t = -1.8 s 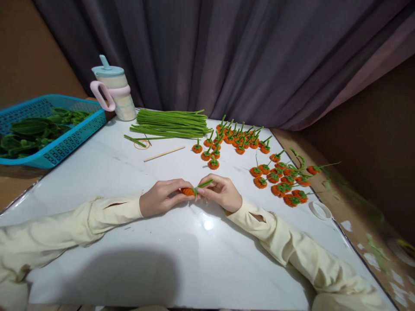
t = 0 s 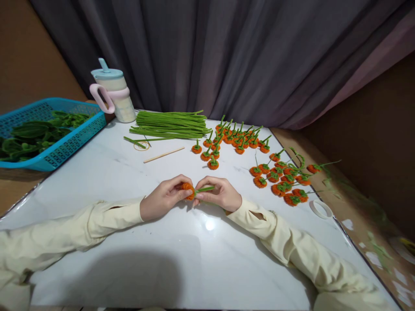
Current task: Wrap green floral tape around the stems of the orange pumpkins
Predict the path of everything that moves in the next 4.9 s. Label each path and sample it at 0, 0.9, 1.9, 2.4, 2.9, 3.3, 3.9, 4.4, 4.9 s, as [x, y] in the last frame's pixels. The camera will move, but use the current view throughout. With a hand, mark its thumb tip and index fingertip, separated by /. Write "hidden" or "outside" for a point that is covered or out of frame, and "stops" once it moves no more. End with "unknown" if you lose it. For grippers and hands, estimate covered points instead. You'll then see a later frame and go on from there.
strip of green floral tape: [196, 198] [198, 195] [195, 196] [210, 204] [209, 207] [209, 207] [196, 196] stops
left hand: [194, 190]/[191, 191] [194, 190]/[193, 192] [190, 193]/[192, 192] [192, 183]/[196, 185] [189, 207]/[193, 195] [189, 204]/[192, 194] [192, 188]/[192, 189] [188, 193]/[192, 189] [188, 198]/[196, 187]
right hand: [196, 197]/[197, 192] [202, 197]/[196, 200] [201, 199]/[195, 200] [197, 197]/[200, 199] [199, 202]/[199, 200] [201, 198]/[196, 197] [200, 196]/[194, 195] [199, 191]/[198, 193] [196, 193]/[196, 191]

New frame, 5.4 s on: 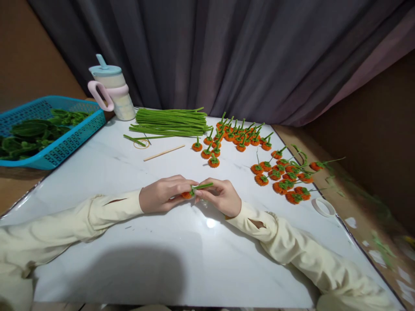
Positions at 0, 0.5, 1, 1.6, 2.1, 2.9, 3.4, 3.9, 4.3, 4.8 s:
orange pumpkin with green stem: [189, 193] [189, 193] [190, 193] [189, 193] [189, 188] [189, 189] [190, 189] [189, 192] [188, 181] [192, 186]
strip of green floral tape: [196, 197] [196, 197] [196, 197] [196, 197] [200, 196] [209, 204] [211, 206] [199, 199] [213, 200] [214, 205]
left hand: [188, 200]/[197, 194] [189, 199]/[199, 191] [187, 200]/[198, 189] [188, 200]/[200, 191] [190, 194]/[195, 187] [194, 188]/[192, 191] [192, 184]/[193, 189] [192, 188]/[191, 196] [190, 183]/[186, 176] [183, 192]/[198, 190]
right hand: [195, 193]/[195, 192] [195, 193]/[196, 192] [196, 191]/[196, 192] [196, 192]/[196, 192] [197, 189]/[197, 190] [199, 193]/[199, 190] [197, 192]/[198, 189] [201, 198]/[195, 195] [202, 185]/[207, 182] [198, 187]/[198, 190]

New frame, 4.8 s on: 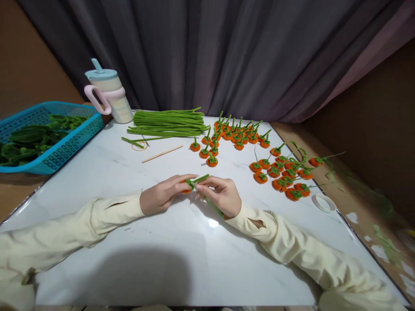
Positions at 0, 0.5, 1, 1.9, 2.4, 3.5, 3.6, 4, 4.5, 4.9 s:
orange pumpkin with green stem: [189, 186] [188, 188] [190, 192] [190, 194] [189, 195] [189, 197] [190, 197] [190, 196] [188, 194] [190, 190]
strip of green floral tape: [211, 205] [198, 195] [197, 195] [196, 196] [195, 197] [197, 198] [197, 198] [196, 198] [195, 198] [209, 204]
left hand: [181, 193]/[196, 190] [178, 194]/[197, 196] [179, 194]/[196, 187] [184, 197]/[195, 191] [184, 199]/[193, 192] [184, 200]/[195, 193] [185, 201]/[195, 195] [184, 198]/[193, 195] [183, 196]/[194, 191] [184, 200]/[195, 184]
right hand: [196, 187]/[196, 190] [194, 190]/[195, 188] [194, 190]/[194, 187] [194, 190]/[196, 190] [194, 187]/[196, 189] [193, 191]/[195, 190] [193, 191]/[195, 191] [194, 193]/[197, 179] [194, 194]/[199, 183] [197, 187]/[200, 183]

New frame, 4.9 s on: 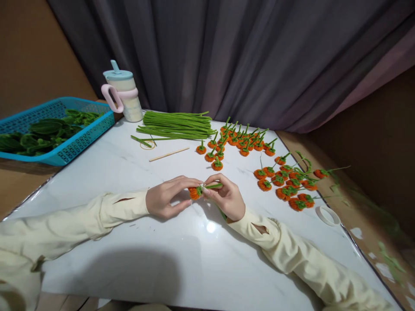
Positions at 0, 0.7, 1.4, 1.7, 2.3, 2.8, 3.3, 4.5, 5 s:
orange pumpkin with green stem: [196, 192] [196, 191] [196, 195] [196, 196] [195, 198] [196, 200] [196, 203] [196, 205] [195, 198]
left hand: [191, 201]/[203, 186] [194, 200]/[201, 186] [190, 198]/[201, 192] [190, 197]/[200, 193] [188, 198]/[200, 194] [188, 199]/[199, 197] [187, 201]/[199, 200] [186, 204]/[199, 204] [193, 197]/[196, 200]
right hand: [204, 189]/[206, 185] [203, 191]/[204, 188] [202, 191]/[203, 190] [201, 191]/[203, 190] [201, 197]/[201, 188] [199, 201]/[202, 191] [201, 204]/[200, 195] [201, 209]/[201, 200] [203, 202]/[201, 198]

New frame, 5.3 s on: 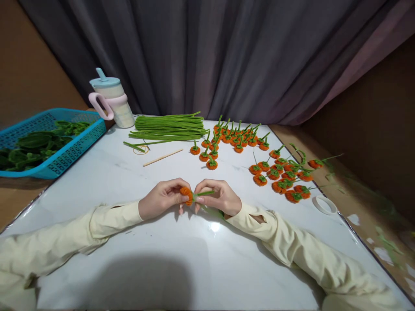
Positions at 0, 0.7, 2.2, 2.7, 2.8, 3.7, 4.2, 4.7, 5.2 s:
orange pumpkin with green stem: [189, 196] [189, 195] [187, 196] [187, 196] [187, 195] [187, 208] [188, 212] [189, 211] [190, 201]
strip of green floral tape: [213, 210] [199, 203] [196, 202] [197, 202] [197, 202] [196, 209] [193, 213] [194, 209] [197, 204]
left hand: [191, 196]/[189, 195] [193, 195]/[190, 196] [190, 193]/[188, 195] [188, 200]/[187, 198] [189, 198]/[188, 198] [182, 212]/[185, 220] [183, 217]/[188, 221] [182, 215]/[190, 215] [179, 200]/[191, 204]
right hand: [196, 200]/[197, 197] [197, 201]/[193, 203] [198, 199]/[194, 198] [197, 201]/[194, 198] [197, 201]/[193, 199] [199, 206]/[195, 198] [200, 210]/[192, 212] [200, 206]/[194, 210] [193, 201]/[196, 201]

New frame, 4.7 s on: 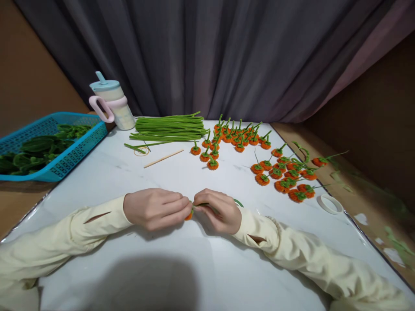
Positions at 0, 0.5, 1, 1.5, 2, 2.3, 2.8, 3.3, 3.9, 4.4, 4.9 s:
orange pumpkin with green stem: [189, 213] [191, 203] [189, 198] [187, 196] [187, 194] [187, 194] [186, 198] [186, 196] [185, 201] stops
strip of green floral tape: [195, 211] [198, 205] [203, 207] hidden hidden hidden [210, 211] stops
left hand: [183, 216]/[191, 216] [180, 201]/[192, 205] [191, 199]/[190, 201] [191, 197]/[187, 202] [186, 196]/[187, 196] [186, 197]/[186, 198] [188, 187]/[192, 188] [185, 202]/[192, 199] [190, 204]/[193, 207] [184, 201]/[187, 206] [190, 196]/[191, 206]
right hand: [200, 208]/[194, 211] [193, 202]/[196, 202] [195, 202]/[195, 202] [202, 203]/[194, 204] [201, 203]/[192, 196] [199, 205]/[191, 197] [193, 200]/[195, 205] [195, 201]/[195, 200] [196, 199]/[194, 200] [194, 203]/[193, 204] [195, 200]/[196, 206]

